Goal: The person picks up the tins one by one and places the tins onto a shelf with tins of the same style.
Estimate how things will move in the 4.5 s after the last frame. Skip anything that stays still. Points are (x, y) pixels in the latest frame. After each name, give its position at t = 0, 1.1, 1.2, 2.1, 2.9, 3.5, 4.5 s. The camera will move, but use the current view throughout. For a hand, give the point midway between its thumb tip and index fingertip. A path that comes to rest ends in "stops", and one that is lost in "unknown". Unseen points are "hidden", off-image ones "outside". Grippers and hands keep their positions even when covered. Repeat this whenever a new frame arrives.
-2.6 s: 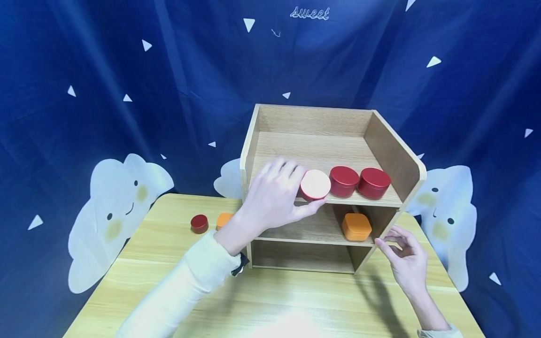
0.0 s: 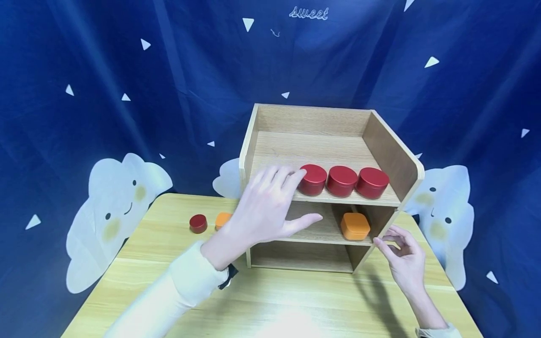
left hand: (312, 196) (262, 229) (256, 228) (216, 213) (200, 218) (195, 224) (192, 224)

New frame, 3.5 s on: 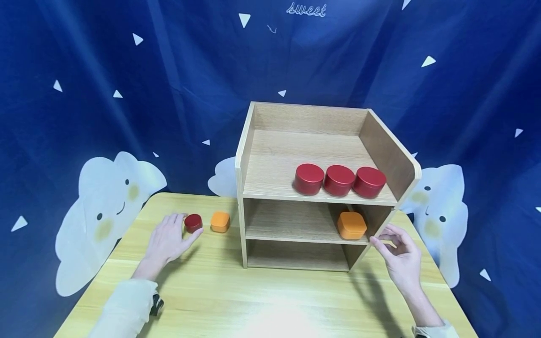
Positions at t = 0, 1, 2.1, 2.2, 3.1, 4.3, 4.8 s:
round red tin: (194, 223) (194, 223) (193, 222) (193, 222) (195, 228) (211, 235) (221, 240)
left hand: (190, 224) (187, 224) (189, 223) (187, 224) (189, 232) (204, 238) (212, 236)

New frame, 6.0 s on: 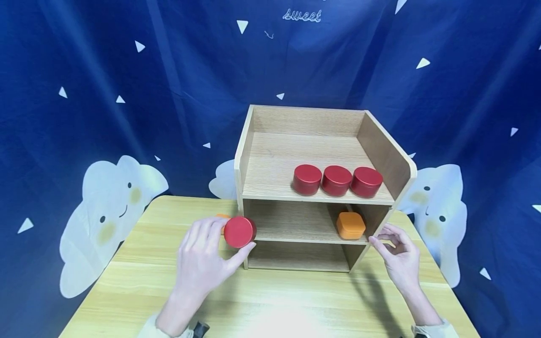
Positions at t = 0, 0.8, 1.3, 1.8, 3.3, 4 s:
round red tin: (239, 232) (268, 216) (277, 205) (281, 198) (280, 184) (278, 179)
left hand: (238, 232) (266, 218) (274, 208) (275, 202) (273, 186) (274, 177)

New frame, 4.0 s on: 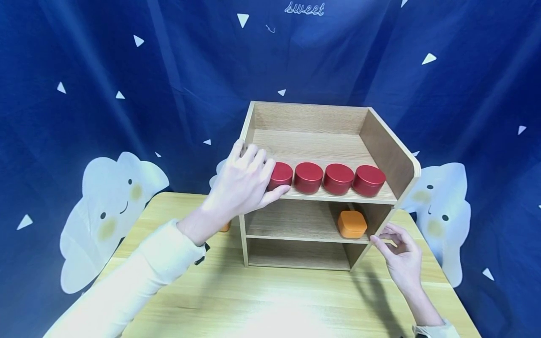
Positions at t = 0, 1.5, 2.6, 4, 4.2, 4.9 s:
left hand: (274, 175) (227, 190) (215, 214) (215, 219) stops

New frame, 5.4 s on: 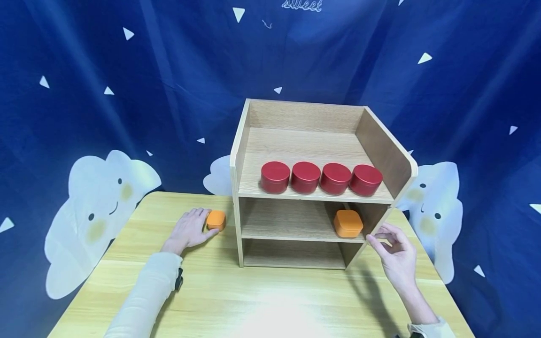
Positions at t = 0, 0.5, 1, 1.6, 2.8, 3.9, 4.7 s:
square orange tin: (216, 220) (216, 220) (216, 220) (213, 226) (213, 247) (226, 269) (260, 274)
left hand: (212, 221) (213, 222) (213, 223) (210, 230) (210, 252) (226, 273) (259, 276)

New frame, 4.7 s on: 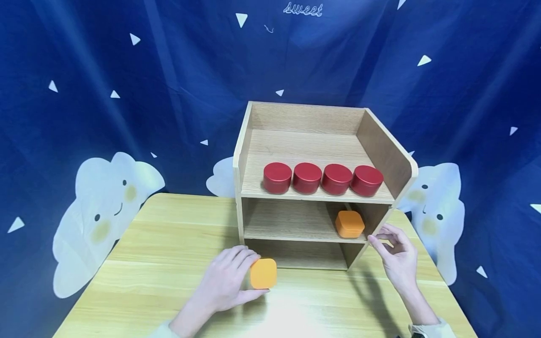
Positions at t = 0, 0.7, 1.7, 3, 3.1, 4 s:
square orange tin: (263, 273) (295, 270) (319, 250) (325, 232) (325, 231) (324, 224)
left hand: (261, 276) (294, 272) (316, 252) (324, 233) (323, 231) (323, 224)

